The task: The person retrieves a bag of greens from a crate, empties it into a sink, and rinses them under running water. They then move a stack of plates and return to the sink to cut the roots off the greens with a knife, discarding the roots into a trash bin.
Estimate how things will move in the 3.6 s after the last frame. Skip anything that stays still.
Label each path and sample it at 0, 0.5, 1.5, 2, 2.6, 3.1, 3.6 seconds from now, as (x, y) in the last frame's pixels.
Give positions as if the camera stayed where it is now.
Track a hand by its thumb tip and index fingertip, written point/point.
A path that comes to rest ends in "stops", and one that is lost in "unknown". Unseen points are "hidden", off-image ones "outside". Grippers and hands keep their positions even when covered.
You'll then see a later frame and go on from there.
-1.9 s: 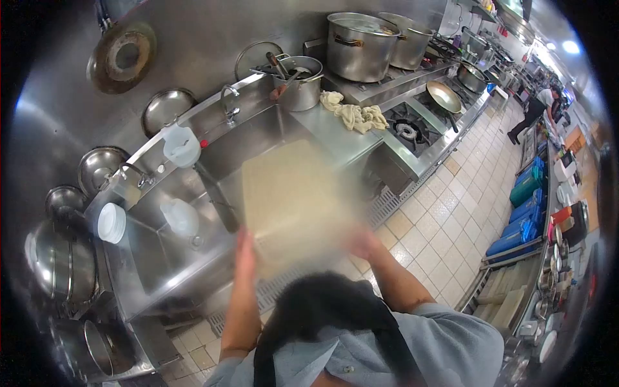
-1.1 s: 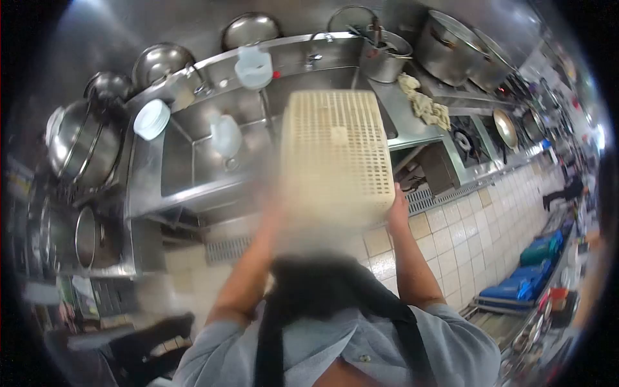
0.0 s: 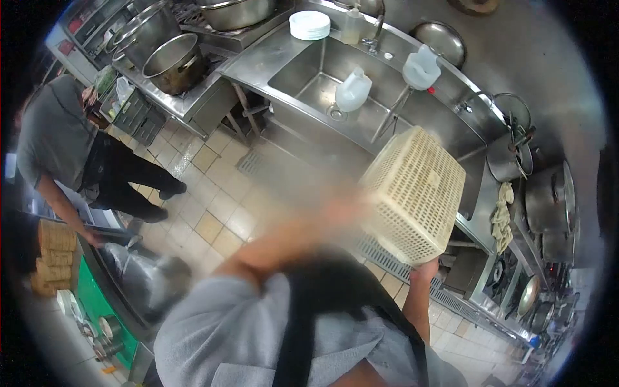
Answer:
cream perforated plastic basket: (413, 196) (449, 171) (293, 83) (286, 48) (188, 27) (164, 74) (148, 70)
open steel pot with side handles: (176, 64) (176, 64) (176, 64) (173, 62) (157, 114) (116, 133) (98, 120)
left hand: (370, 202)/(365, 184) (258, 183)/(253, 181) (171, 99)/(176, 110) (166, 74)/(166, 74) (164, 145)/(164, 140) (120, 160)/(126, 157) (99, 144)/(104, 141)
right hand: (435, 245)/(431, 237) (476, 215)/(480, 215) (343, 87)/(337, 72) (323, 5)/(324, 2) outside (182, 93)/(175, 90) (149, 88)/(151, 73)

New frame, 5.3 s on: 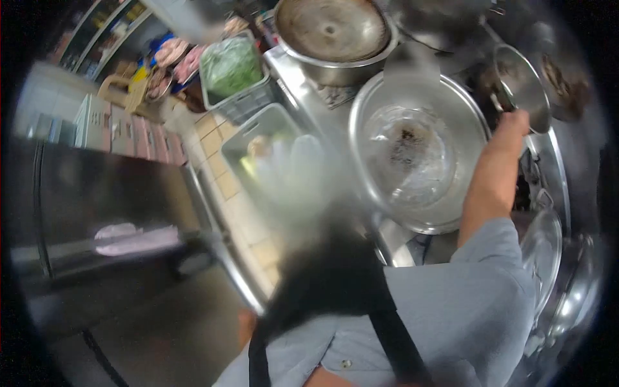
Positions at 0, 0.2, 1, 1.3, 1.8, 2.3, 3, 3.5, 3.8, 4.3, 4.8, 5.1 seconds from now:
gray trash bin with plastic liner: (269, 356) (269, 356) (269, 356) (269, 356) (269, 356) (269, 356) (269, 356) (269, 356) (269, 356) (260, 347) (266, 355) (304, 359)
left hand: (258, 307)/(252, 305) (243, 283)/(245, 280) (217, 253)/(218, 252) (195, 222)/(194, 219) (189, 205)/(191, 207) (214, 152)/(217, 151) (290, 223)/(295, 221) (364, 274)/(365, 267) (353, 308)/(355, 300) (356, 319)/(360, 310) (354, 314)/(358, 304) (352, 280)/(357, 276)
right hand: (514, 107)/(512, 109) (517, 104)/(513, 105) (337, 181)/(346, 168) (284, 230)/(291, 220) (305, 262)/(315, 263) (254, 293)/(257, 295) (276, 334)/(278, 335) (272, 345)/(269, 342) (275, 372)/(270, 374) (269, 368)/(263, 371) (295, 363)/(287, 365) (337, 364)/(327, 366)

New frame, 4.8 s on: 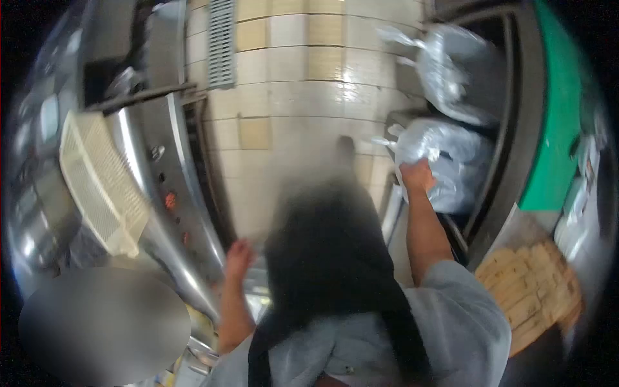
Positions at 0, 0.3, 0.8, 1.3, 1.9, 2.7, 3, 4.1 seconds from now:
gray trash bin with plastic liner: (440, 164) (385, 145) (242, 92) stops
clear plastic bag of leafy greens: (272, 341) (272, 341) (272, 341) (272, 341) (272, 341) (272, 341) (272, 341) (272, 367)
left hand: (249, 242)/(245, 236) (248, 246)/(244, 237) (253, 258)/(250, 252) (288, 279)/(282, 273) (334, 306)/(335, 302) (307, 352)/(307, 349) (283, 362)/(284, 359) (269, 377)/(268, 377)
right hand: (403, 162)/(420, 160) (337, 119)/(359, 119) (198, 87)/(213, 75) (305, 176)/(304, 162) (320, 206)/(322, 195) (278, 280)/(277, 274) (268, 304)/(268, 299) (307, 332)/(307, 324)

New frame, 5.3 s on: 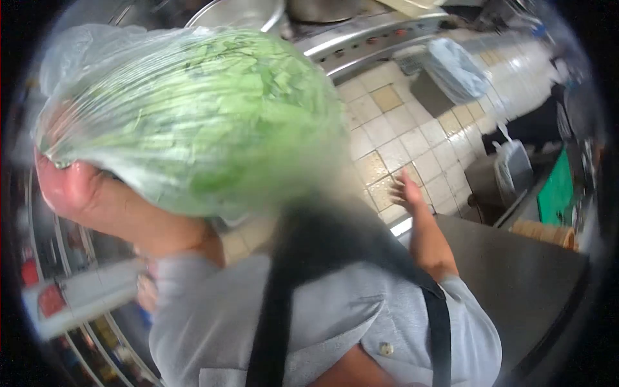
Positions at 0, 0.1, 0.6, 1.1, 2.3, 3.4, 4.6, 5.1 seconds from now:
clear plastic bag of leafy greens: (208, 121) (267, 86) (454, 13) (524, 68) (525, 38) outside outside outside
left hand: (65, 123)/(64, 102) (91, 46)/(94, 32) unknown
right hand: (404, 166)/(395, 175) (407, 139)/(380, 146) (498, 107)/(479, 87) (541, 143)/(532, 127) (546, 73)/(540, 69) outside outside outside

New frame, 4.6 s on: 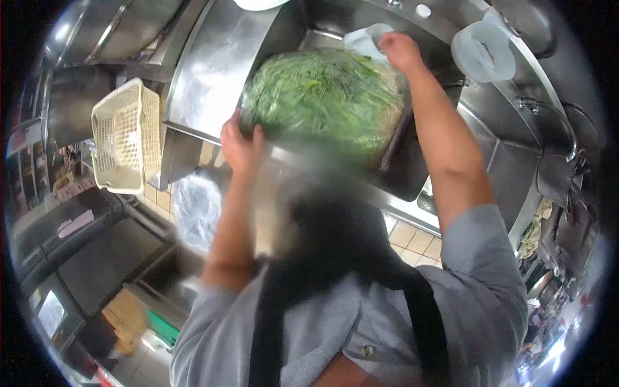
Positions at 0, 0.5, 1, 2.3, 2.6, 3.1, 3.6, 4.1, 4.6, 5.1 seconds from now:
translucent white plastic jug scoop: (368, 42) (372, 44) (423, 59) (444, 193) stops
left hand: (258, 126)/(240, 109) (258, 124)/(240, 105) (258, 123)/(240, 105) (370, 105)/(361, 102) (366, 111)/(358, 107) (340, 125)/(334, 118) (144, 113)/(135, 122) (311, 127)/(322, 119) (345, 146)/(354, 136) (374, 139)/(355, 139)
right hand: (380, 39)/(383, 35) (378, 45)/(383, 46) (456, 62)/(458, 65) (407, 154)/(419, 134) (359, 124)/(368, 102) (401, 117)/(399, 108) (393, 117)/(397, 108) (369, 152)/(365, 134) (370, 154)/(372, 152) (390, 142)/(394, 140)

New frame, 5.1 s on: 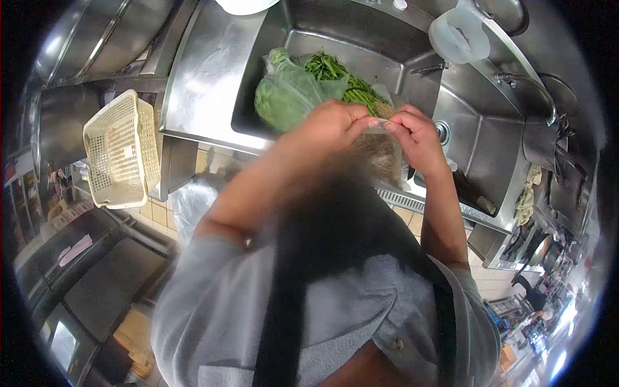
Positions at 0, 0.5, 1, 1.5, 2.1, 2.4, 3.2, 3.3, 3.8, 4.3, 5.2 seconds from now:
clear plastic bag of leafy greens: (319, 97) (315, 94) (328, 92) (332, 94) (332, 97) (337, 101) (333, 88) (334, 88) (339, 92) (343, 92) (337, 102)
left hand: (375, 121)/(356, 124) (395, 83)/(372, 93) (350, 152)/(347, 138) (332, 125)/(331, 118) (324, 148)/(323, 144) (329, 73)/(335, 66) (343, 140)/(351, 136) (336, 141)/(350, 137) (345, 149)/(359, 144) (340, 125)/(350, 122) (370, 104)/(371, 96)
right hand: (388, 123)/(391, 122) (375, 134)/(383, 112) (376, 134)/(378, 131) (397, 145)/(397, 142) (381, 153)/(380, 151) (405, 121)/(409, 118) (385, 142)/(387, 111) (381, 154)/(383, 113) (392, 154)/(380, 140) (380, 142)/(382, 130) (375, 104)/(379, 93)

